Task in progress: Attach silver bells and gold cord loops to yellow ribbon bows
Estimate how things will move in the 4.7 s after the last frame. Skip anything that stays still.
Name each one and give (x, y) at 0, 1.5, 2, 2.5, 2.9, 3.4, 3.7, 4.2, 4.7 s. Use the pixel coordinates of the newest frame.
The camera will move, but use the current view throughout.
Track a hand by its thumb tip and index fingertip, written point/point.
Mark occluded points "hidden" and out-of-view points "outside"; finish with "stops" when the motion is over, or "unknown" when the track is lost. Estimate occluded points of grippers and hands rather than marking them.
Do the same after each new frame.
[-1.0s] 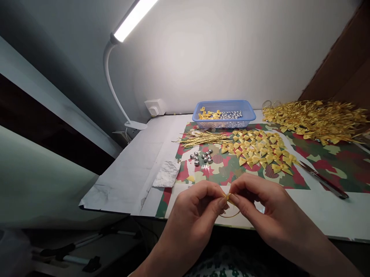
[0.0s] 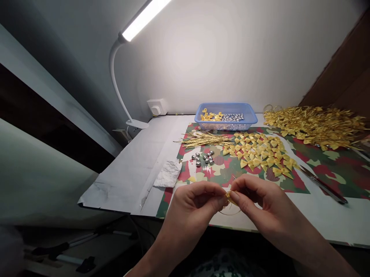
yellow ribbon bow with silver bell and gold cord loop: (228, 197) (231, 197) (237, 201) (236, 202) (237, 201) (236, 202) (235, 203) (233, 206) (232, 208)
left hand: (230, 198)/(230, 198) (225, 201)/(228, 202) (234, 203)/(228, 202) (231, 200)/(225, 198) (233, 200)/(226, 199) (233, 204)/(225, 202) (232, 205)/(227, 203) (231, 204)/(225, 203) (231, 208)/(224, 207)

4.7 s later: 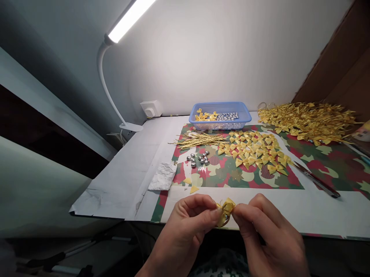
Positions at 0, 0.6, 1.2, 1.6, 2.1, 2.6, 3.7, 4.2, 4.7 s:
yellow ribbon bow with silver bell and gold cord loop: (225, 210) (227, 216) (226, 215) (226, 213) (227, 210) (221, 203) (222, 221) (211, 195) (215, 198)
left hand: (224, 210)/(217, 210) (228, 217)/(221, 211) (226, 215)/(218, 211) (226, 213)/(220, 211) (229, 212)/(222, 213) (222, 207)/(213, 198) (221, 220)/(215, 216) (206, 203)/(207, 203) (215, 204)/(207, 203)
right hand: (242, 214)/(233, 216) (243, 216)/(234, 220) (245, 218)/(232, 217) (246, 216)/(232, 217) (238, 211)/(235, 213) (241, 212)/(237, 202) (228, 193)/(232, 209) unknown

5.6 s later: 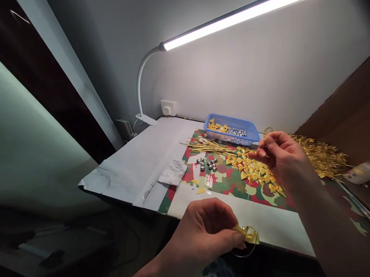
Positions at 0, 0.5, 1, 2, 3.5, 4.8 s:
yellow ribbon bow with silver bell and gold cord loop: (247, 235) (244, 231) (243, 223) (235, 209) (240, 205) (243, 211)
left hand: (248, 238)/(236, 228) (245, 233)/(236, 226) (243, 224)/(246, 221) (234, 212)/(237, 213) (233, 213)/(243, 216) (232, 215)/(247, 227)
right hand: (261, 138)/(264, 144) (263, 163)/(262, 167) (252, 221)/(244, 222) unknown

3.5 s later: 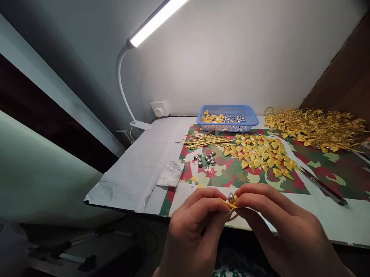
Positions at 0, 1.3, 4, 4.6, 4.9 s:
left hand: (226, 212)/(235, 216) (222, 216)/(237, 230) (224, 208)/(233, 211) (224, 213)/(234, 204) (223, 207)/(234, 207)
right hand: (246, 209)/(237, 208) (241, 199)/(242, 213) (259, 220)/(252, 201) (237, 200)/(237, 212) (240, 199)/(241, 213)

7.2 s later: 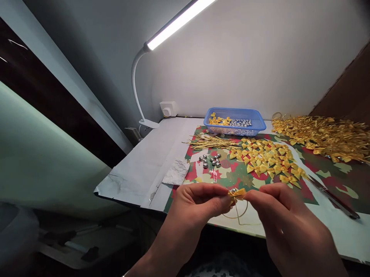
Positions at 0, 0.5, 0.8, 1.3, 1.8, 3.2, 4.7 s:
yellow ribbon bow with silver bell and gold cord loop: (236, 195) (238, 197) (238, 198) (238, 199) (238, 196) (239, 198) (242, 206)
left hand: (236, 197)/(233, 195) (240, 199)/(236, 196) (240, 201)/(236, 199) (235, 196)/(232, 195) (237, 194)/(232, 191) (238, 197)/(232, 196) (242, 206)/(238, 206)
right hand: (258, 205)/(241, 196) (258, 210)/(244, 200) (263, 212)/(245, 199) (258, 215)/(244, 201) (261, 213)/(242, 201) (249, 211)/(240, 207) (248, 210)/(243, 220)

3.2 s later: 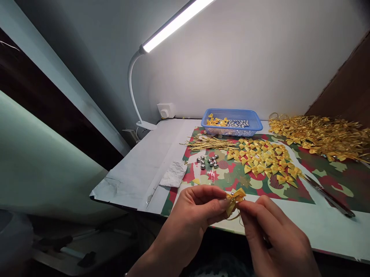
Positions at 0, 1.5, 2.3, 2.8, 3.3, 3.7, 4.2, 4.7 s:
yellow ribbon bow with silver bell and gold cord loop: (235, 200) (238, 207) (238, 207) (237, 206) (237, 209) (238, 209) (238, 205) (236, 203)
left hand: (234, 199)/(228, 198) (238, 208)/(234, 207) (239, 206)/(236, 207) (239, 203)/(236, 208) (240, 205)/(236, 211) (238, 205)/(235, 209) (241, 207)/(239, 206) (239, 208)/(237, 208)
right hand: (245, 213)/(236, 208) (245, 211)/(240, 222) (249, 217)/(238, 212) (250, 218)/(235, 209) (248, 217)/(236, 215) (249, 218)/(238, 219) (247, 211)/(242, 212) (250, 213)/(244, 207)

